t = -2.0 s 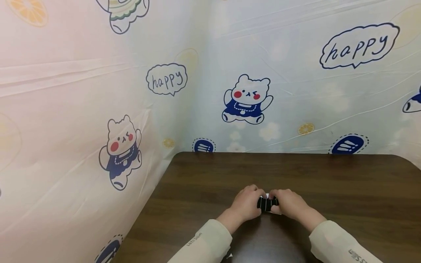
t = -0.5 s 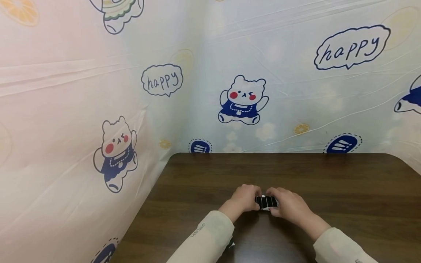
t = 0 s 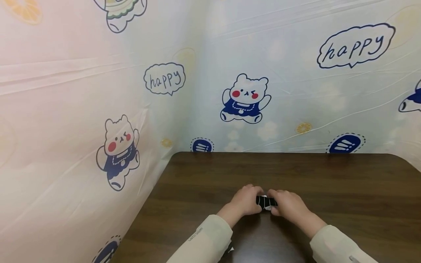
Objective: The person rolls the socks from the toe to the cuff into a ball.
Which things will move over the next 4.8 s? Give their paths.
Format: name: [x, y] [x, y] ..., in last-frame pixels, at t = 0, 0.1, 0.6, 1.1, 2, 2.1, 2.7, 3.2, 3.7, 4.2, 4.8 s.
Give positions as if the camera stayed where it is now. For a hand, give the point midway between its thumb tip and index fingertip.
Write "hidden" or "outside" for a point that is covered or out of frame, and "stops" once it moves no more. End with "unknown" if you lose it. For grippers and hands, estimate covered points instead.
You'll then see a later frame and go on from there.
black and white striped socks: [266, 202] [265, 202] [265, 202] [267, 204] [267, 207] [267, 207] [266, 207] [266, 200] [274, 186] [274, 182] [269, 187]
left hand: [255, 201] [255, 200] [256, 200] [254, 204] [253, 208] [253, 207] [252, 207] [253, 199] [253, 191] [256, 184] [257, 182]
right hand: [266, 204] [266, 204] [264, 205] [264, 206] [261, 204] [261, 206] [261, 209] [263, 200] [271, 186] [271, 184] [265, 191]

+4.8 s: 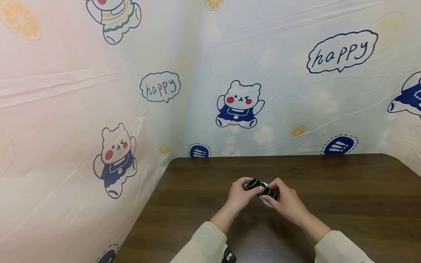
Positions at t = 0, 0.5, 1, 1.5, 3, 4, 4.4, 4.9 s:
black and white striped socks: [264, 190] [261, 191] [259, 201] [260, 205] [263, 193] [262, 201] [263, 202] [265, 205]
left hand: [252, 185] [252, 186] [254, 198] [256, 204] [258, 190] [256, 196] [254, 197] [258, 197]
right hand: [260, 194] [258, 196] [256, 196] [257, 204] [262, 198] stops

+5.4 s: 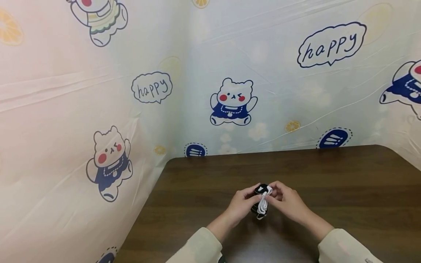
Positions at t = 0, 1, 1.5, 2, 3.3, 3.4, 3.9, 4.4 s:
left hand: [256, 191] [256, 195] [254, 194] [250, 194] [254, 198] [254, 198] [256, 204] [255, 210]
right hand: [260, 194] [260, 194] [258, 198] [259, 196] [258, 197] [257, 197] [250, 196] [251, 193]

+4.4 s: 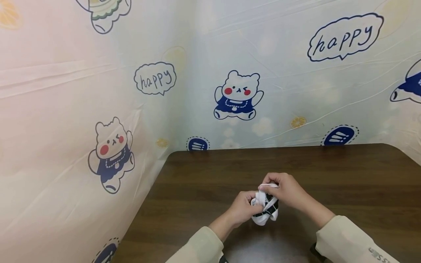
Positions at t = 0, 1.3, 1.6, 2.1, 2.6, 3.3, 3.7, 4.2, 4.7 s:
black and white striped socks: [265, 205] [264, 202] [266, 201] [269, 200] [271, 199] [268, 202] [267, 203] [265, 198] [265, 195]
left hand: [258, 206] [256, 202] [254, 196] [256, 196] [258, 197] [262, 198] [258, 199] [254, 191] [253, 189]
right hand: [256, 190] [260, 188] [264, 189] [265, 188] [266, 185] [261, 187] [260, 192] [257, 192] [263, 195]

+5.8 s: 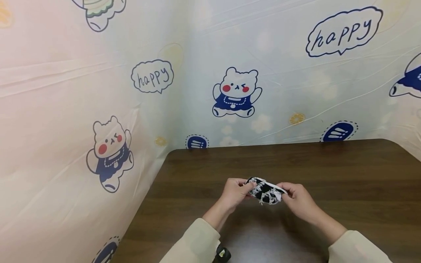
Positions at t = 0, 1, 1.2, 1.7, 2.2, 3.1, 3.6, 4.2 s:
black and white striped socks: [265, 191] [265, 196] [264, 197] [264, 199] [263, 200] [264, 192] [263, 185] [260, 178]
right hand: [271, 194] [268, 198] [269, 200] [268, 201] [265, 200] [265, 189] [265, 181] [260, 181]

